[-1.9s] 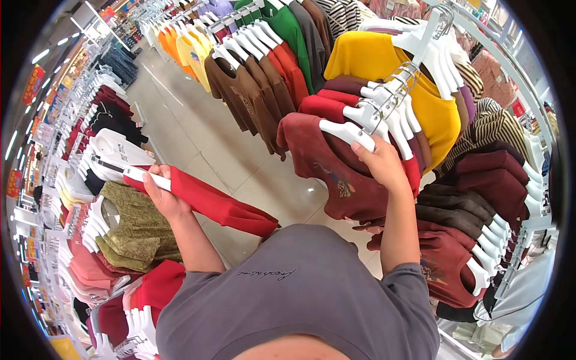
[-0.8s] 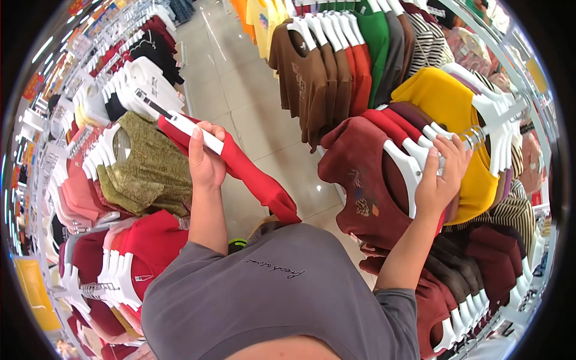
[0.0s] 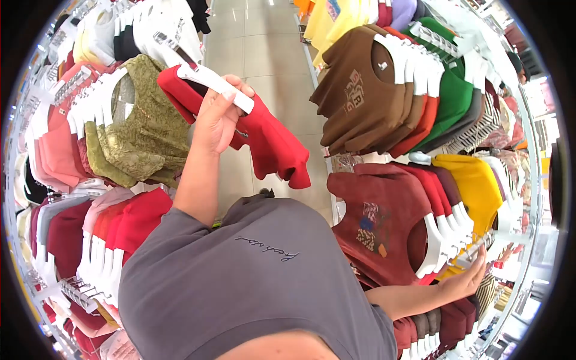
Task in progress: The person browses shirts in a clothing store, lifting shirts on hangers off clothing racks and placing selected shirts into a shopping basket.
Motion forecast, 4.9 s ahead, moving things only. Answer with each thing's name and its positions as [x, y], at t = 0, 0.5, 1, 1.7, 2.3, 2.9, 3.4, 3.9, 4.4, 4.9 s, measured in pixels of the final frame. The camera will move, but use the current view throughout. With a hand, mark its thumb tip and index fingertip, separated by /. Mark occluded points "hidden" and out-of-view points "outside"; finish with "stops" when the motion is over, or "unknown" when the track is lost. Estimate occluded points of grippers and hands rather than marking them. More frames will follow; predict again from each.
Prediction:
red T-shirt on a white hanger: [252, 128] [230, 109] [249, 71] [316, 33] [326, 38] [358, 71] [369, 84] [361, 86] stops
brown printed T-shirt on a white hanger: [358, 90] [358, 90] [358, 90] [366, 79] [342, 130] [292, 202] [295, 198] [303, 158] [287, 118] [272, 87]
left hand: [231, 91]/[238, 82] [217, 101]/[225, 87] [258, 62]/[267, 57] [323, 30]/[336, 35] [329, 35]/[343, 43] [398, 60]/[400, 69] [399, 70]/[399, 77] [301, 96]/[298, 103] [283, 89]/[281, 94] [251, 70]/[252, 74]
right hand: [485, 263]/[485, 248] [461, 146]/[456, 136] [399, 68]/[408, 69] [400, 58]/[405, 69] [360, 120]/[364, 126] [312, 212]/[316, 219] [304, 205]/[308, 215] [313, 154]/[319, 160] [299, 102]/[308, 106] [281, 61]/[289, 67]

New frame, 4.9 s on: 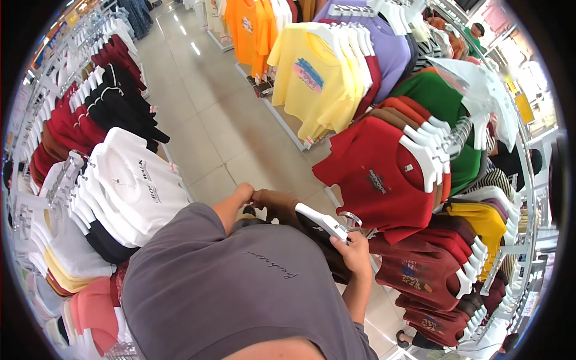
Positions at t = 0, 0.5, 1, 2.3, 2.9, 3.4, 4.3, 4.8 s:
brown printed T-shirt on a white hanger: [304, 225] [261, 192] [261, 167] [290, 109] [302, 105] [305, 110] [307, 83] [310, 85]
pale yellow printed T-shirt on a white hanger: [308, 77] [308, 77] [308, 77] [308, 77] [316, 67] [277, 53] [201, 59] [212, 64]
left hand: [253, 190]/[256, 194] [211, 183]/[214, 186] [205, 201]/[207, 204] [304, 36]/[310, 40] [325, 33]/[335, 38] [262, 15]/[273, 17] [191, 25]/[201, 22] [193, 24]/[210, 22]
right hand: [334, 239]/[339, 235] [279, 192]/[286, 185] [273, 154]/[282, 151] [324, 81]/[327, 85] [324, 75]/[329, 78] [328, 68]/[336, 74] [330, 37]/[334, 45] [347, 21]/[350, 18]

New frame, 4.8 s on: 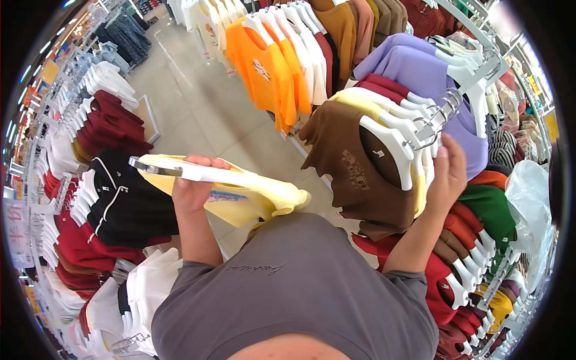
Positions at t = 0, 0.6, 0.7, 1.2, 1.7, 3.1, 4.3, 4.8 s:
pale yellow printed T-shirt on a white hanger: [229, 191] [220, 178] [218, 178] [210, 171] [205, 162] [204, 160] [199, 158] [203, 162]
left hand: [179, 182]/[206, 162] [189, 179]/[209, 156] [187, 178]/[207, 154] [176, 156]/[193, 139] [168, 134]/[184, 123] [160, 137]/[175, 133] [160, 142]/[172, 137] [162, 142]/[177, 135]
right hand: [439, 149]/[442, 136] [420, 112]/[416, 112] [422, 112]/[417, 111] [428, 111]/[421, 113] [432, 112]/[424, 113] [438, 112]/[428, 110] [438, 118]/[435, 110] [428, 108]/[422, 107]

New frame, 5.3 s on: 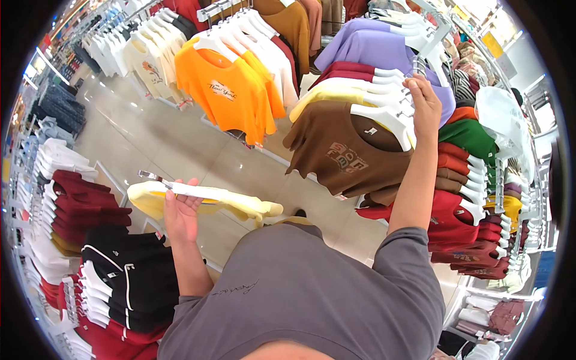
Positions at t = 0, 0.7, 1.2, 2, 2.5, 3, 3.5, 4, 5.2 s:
pale yellow printed T-shirt on a white hanger: [205, 200] [217, 192] [204, 183] [217, 117] [196, 103] [150, 112] [151, 108] [185, 86] [218, 87]
orange printed T-shirt on a white hanger: [222, 90] [222, 90] [222, 90] [222, 90] [222, 90] [219, 90] [223, 85] [273, 130] [247, 158]
left hand: [168, 193]/[181, 180] [180, 180]/[195, 170] [176, 165]/[188, 158] [201, 84]/[213, 85] [179, 78]/[192, 77] [138, 94]/[148, 91] [140, 87]/[154, 83] [170, 59]/[186, 58] [213, 116]/[219, 122]
right hand: [412, 83]/[407, 81] [412, 85]/[408, 82] [418, 87]/[411, 83] [426, 99]/[418, 90] [390, 53]/[393, 48] [216, 56]/[229, 50] [215, 49]/[227, 45] [280, 97]/[297, 95] [238, 139]/[250, 135]

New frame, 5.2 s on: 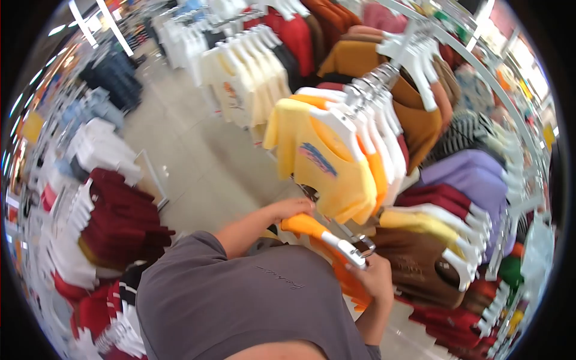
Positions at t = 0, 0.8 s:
orange printed T-shirt on a white hanger: [331, 252] [310, 250]
left hand: [314, 206]/[315, 209] [302, 220]/[303, 218]
right hand: [349, 268]/[359, 262] [307, 256]/[318, 248]

